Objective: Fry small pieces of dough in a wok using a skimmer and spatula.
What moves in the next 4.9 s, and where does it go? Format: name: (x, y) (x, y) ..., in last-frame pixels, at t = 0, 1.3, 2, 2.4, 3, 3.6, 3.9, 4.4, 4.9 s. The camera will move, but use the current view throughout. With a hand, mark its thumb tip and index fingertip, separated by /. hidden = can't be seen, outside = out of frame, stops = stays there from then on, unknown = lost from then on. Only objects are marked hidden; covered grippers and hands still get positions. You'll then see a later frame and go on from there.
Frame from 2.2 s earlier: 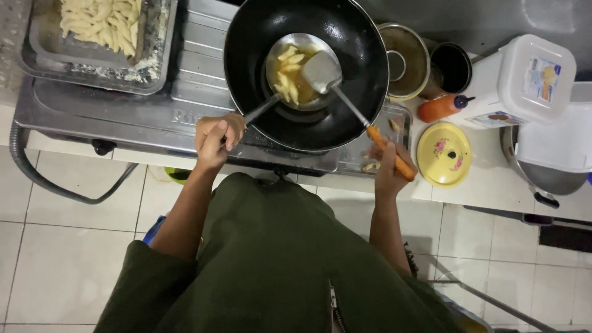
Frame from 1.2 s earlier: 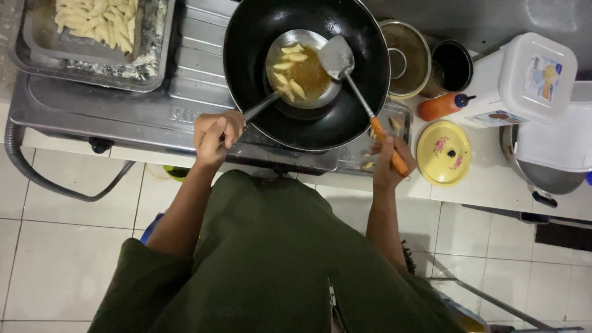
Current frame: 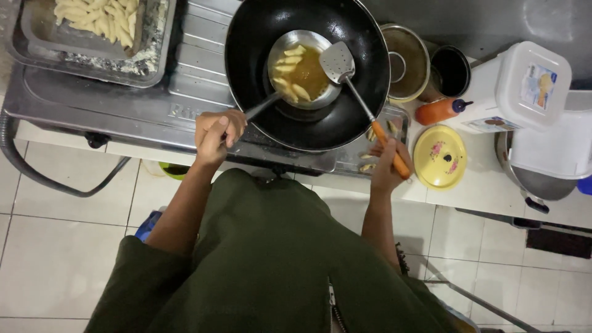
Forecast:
metal spatula with orange handle: (364, 107) (350, 115) (361, 112) (347, 119) (348, 118) (350, 120) (350, 122) (353, 122) (359, 116)
right hand: (393, 142)/(384, 139) (387, 142)/(378, 137) (388, 146)/(381, 141) (381, 147)/(374, 143) (381, 146)/(375, 143) (382, 149)/(376, 144) (382, 149)/(376, 143) stops

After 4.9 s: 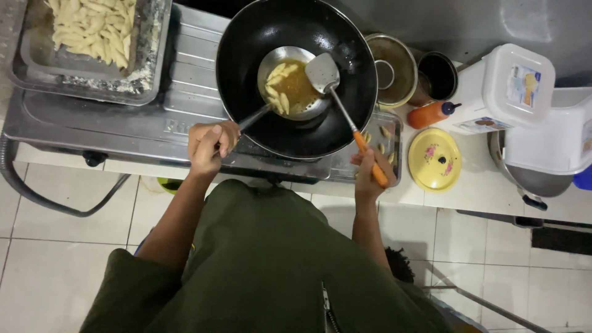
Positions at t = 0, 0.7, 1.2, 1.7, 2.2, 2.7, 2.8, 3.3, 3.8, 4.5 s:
round metal skimmer with dark handle: (279, 100) (277, 100) (249, 110) (255, 102) (257, 105) (268, 105) (274, 106) (286, 120) (280, 123) (279, 110)
metal spatula with orange handle: (350, 121) (378, 125) (382, 144) (380, 143) (374, 131) (357, 117) (350, 122) (375, 122) (353, 131) (363, 114)
small batch of dough pieces: (278, 86) (280, 85) (269, 99) (289, 83) (293, 87) (300, 84) (301, 84) (305, 88) (290, 89) (283, 84)
left hand: (215, 127)/(220, 152) (208, 120)/(214, 147) (164, 83)/(180, 116) (180, 90)/(187, 125) (184, 92)/(190, 127) (207, 108)/(215, 140) (217, 117)/(222, 148) (241, 149)/(246, 173) (242, 160)/(241, 182) (259, 165)/(252, 180)
right hand: (371, 153)/(363, 148) (409, 165)/(409, 160) (411, 173)/(412, 170) (414, 145)/(415, 152) (410, 139)/(414, 128) (376, 144)/(377, 137) (369, 151)/(370, 143) (411, 152)/(406, 145) (387, 141)/(386, 139) (382, 145)/(385, 133)

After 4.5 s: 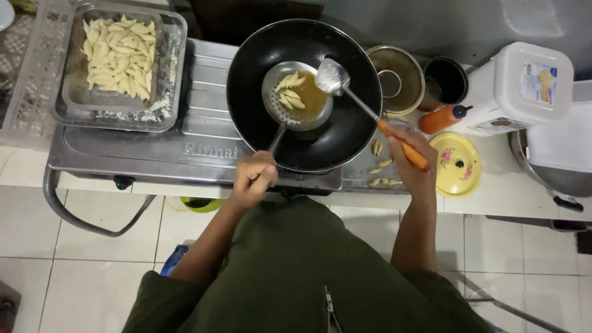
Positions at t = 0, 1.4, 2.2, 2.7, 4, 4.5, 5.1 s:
metal spatula with orange handle: (369, 112) (364, 128) (357, 131) (364, 126) (362, 121) (353, 132) (349, 132)
small batch of dough pieces: (290, 91) (291, 97) (292, 97) (289, 96) (286, 98) (288, 98) (284, 101)
left hand: (272, 169)/(267, 183) (259, 160)/(263, 180) (261, 166)/(265, 184) stops
right hand: (391, 140)/(392, 128) (387, 156)/(386, 147) (383, 151)/(381, 144) (391, 150)/(388, 145) (382, 148)/(382, 142) (385, 151)/(379, 146) (380, 152)/(374, 148)

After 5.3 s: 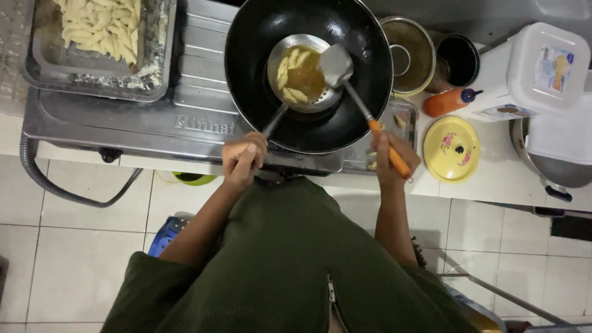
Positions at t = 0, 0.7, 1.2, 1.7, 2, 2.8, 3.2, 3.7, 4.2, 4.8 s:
metal spatula with orange handle: (363, 108) (356, 114) (367, 107) (351, 117) (355, 117) (353, 115) (358, 116) (350, 119) (361, 111) (359, 112)
right hand: (384, 137)/(380, 135) (377, 139)/(375, 135) (388, 142)/(384, 136) (373, 143)/(368, 135) (377, 145)/(371, 137) (381, 145)/(374, 138) (382, 145)/(376, 138) (373, 146)/(368, 140) (380, 143)/(375, 137) (379, 142)/(371, 138)

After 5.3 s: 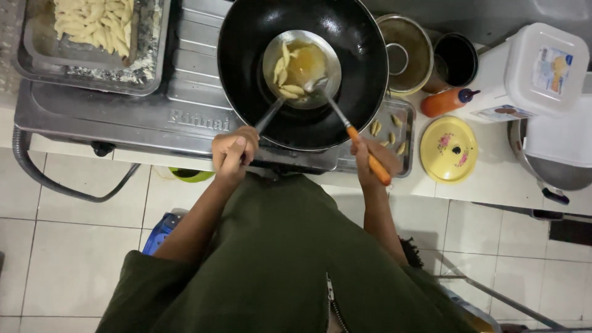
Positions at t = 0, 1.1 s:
metal spatula with orange handle: (342, 117) (369, 102)
right hand: (363, 140)/(358, 138) (393, 132)/(389, 127)

